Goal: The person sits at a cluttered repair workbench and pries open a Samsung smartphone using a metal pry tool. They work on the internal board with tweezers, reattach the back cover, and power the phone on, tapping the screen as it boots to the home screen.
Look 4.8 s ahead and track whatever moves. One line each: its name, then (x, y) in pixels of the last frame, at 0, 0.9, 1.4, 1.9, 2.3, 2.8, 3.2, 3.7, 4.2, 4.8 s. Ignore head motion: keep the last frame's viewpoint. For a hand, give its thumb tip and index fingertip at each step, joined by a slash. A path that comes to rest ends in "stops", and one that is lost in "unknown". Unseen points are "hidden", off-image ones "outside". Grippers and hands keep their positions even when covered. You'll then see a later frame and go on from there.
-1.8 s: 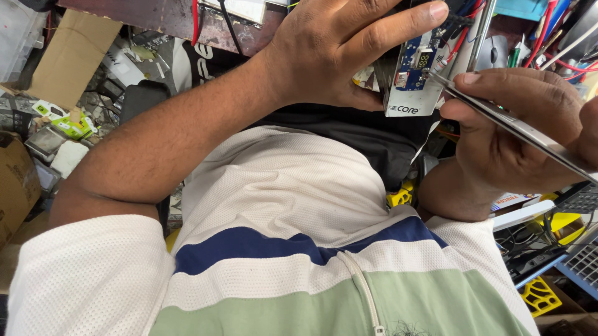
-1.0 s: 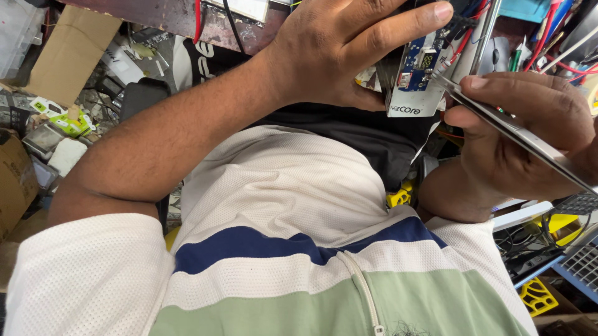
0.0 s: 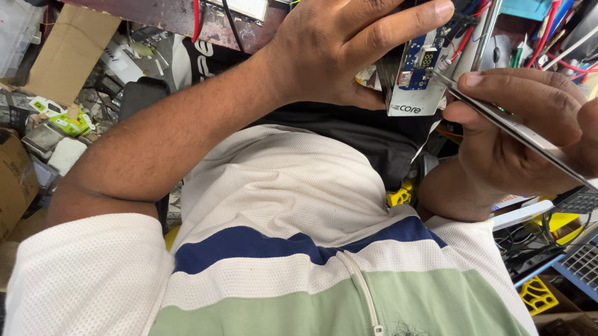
metal tweezers: (523, 133) (520, 130) (520, 132) (520, 130) (519, 130) (558, 110) (547, 66) (543, 48) stops
right hand: (442, 103)/outside (446, 110)/(591, 101) (445, 101)/(541, 82) (441, 105)/(491, 87) (445, 111)/(560, 92) (506, 101)/(545, 73) (507, 52)/(597, 65) (507, 40)/(597, 50) (505, 35)/(589, 49) (502, 32)/(591, 38)

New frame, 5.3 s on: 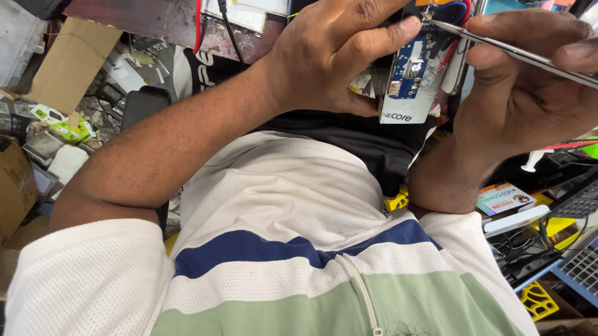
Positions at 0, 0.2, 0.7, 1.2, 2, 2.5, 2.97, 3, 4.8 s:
metal tweezers: (523, 55) (520, 56) (526, 61) (565, 92) (579, 43) (589, 44) (456, 59) (445, 66) hidden
white Samsung smartphone: (464, 39) (463, 39) (462, 37) (467, 30) (444, 3) outside outside outside (425, 11)
small black and white box: (410, 82) (409, 82) (408, 81) (404, 78) (367, 64) (368, 59) (387, 45) stops
blue circuit board with wires: (407, 72) (406, 72) (407, 71) (408, 69) (377, 68) hidden hidden hidden hidden
left hand: (372, 96)/(398, 34) (371, 97)/(397, 35) (369, 101)/(397, 35) (371, 97)/(399, 35) (369, 136)/(393, 32) (368, 49)/outside (386, 102)/outside (385, 104)/outside (391, 49)/outside
right hand: (478, 39)/(564, 46) (474, 43)/(559, 47) (471, 48)/(554, 46) (542, 104)/(551, 59) (512, 54)/(557, 48) (494, 52)/(544, 53) (432, 105)/(434, 64) (426, 108)/(424, 64) unknown

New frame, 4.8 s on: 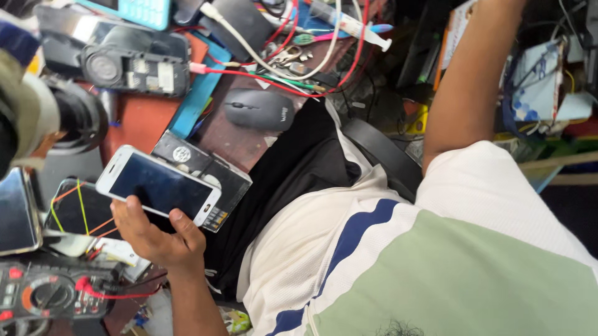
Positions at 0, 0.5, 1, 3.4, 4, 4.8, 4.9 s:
white Samsung smartphone: (159, 186) (157, 189) (155, 186) (147, 189) (143, 182) stops
left hand: (175, 210)/(132, 198) (172, 210)/(134, 195) (170, 207)/(133, 193) (161, 209)/(128, 193) (159, 202)/(117, 188) stops

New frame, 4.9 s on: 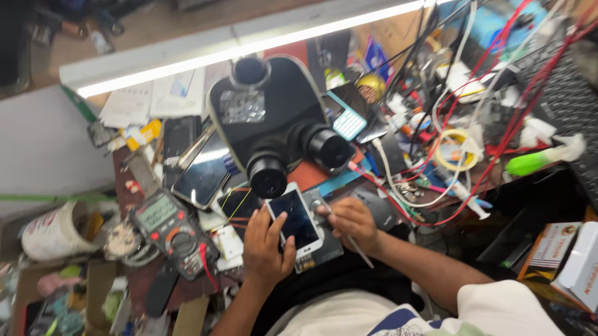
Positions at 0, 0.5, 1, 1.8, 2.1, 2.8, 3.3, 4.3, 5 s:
metal tweezers: (350, 238) (342, 237) (360, 246) (358, 244) (353, 246) (335, 253) (346, 250) stops
left hand: (291, 237)/(282, 213) (312, 257)/(277, 216) (306, 260)/(283, 217) (305, 260)/(284, 214) (307, 259)/(278, 212) (307, 258)/(274, 211) (308, 260)/(277, 212) (311, 256)/(287, 225) (313, 255)/(281, 229)
right hand: (331, 230)/(330, 218) (332, 240)/(330, 229) (331, 251)/(339, 246) (329, 252)/(335, 246) (340, 256)/(341, 240) (320, 275)/(316, 252) (333, 264)/(331, 248) stops

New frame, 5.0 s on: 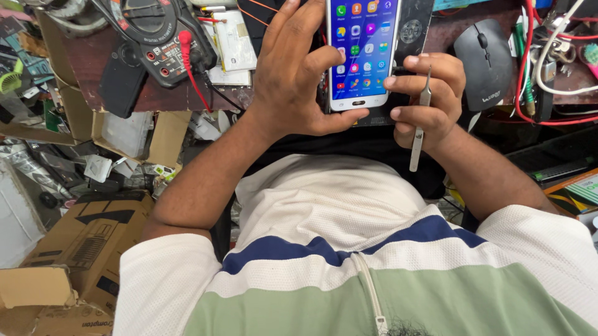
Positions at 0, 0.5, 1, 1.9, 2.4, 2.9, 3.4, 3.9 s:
metal tweezers: (421, 117) (421, 117) (421, 116) (421, 116) (421, 117) (404, 139) stops
right hand: (394, 130)/(397, 107) (393, 130)/(396, 106) (394, 129)/(396, 106) (395, 128)/(396, 106) (393, 129)/(397, 109) (375, 156)/(377, 135) (374, 157)/(377, 138) (376, 153)/(382, 134)

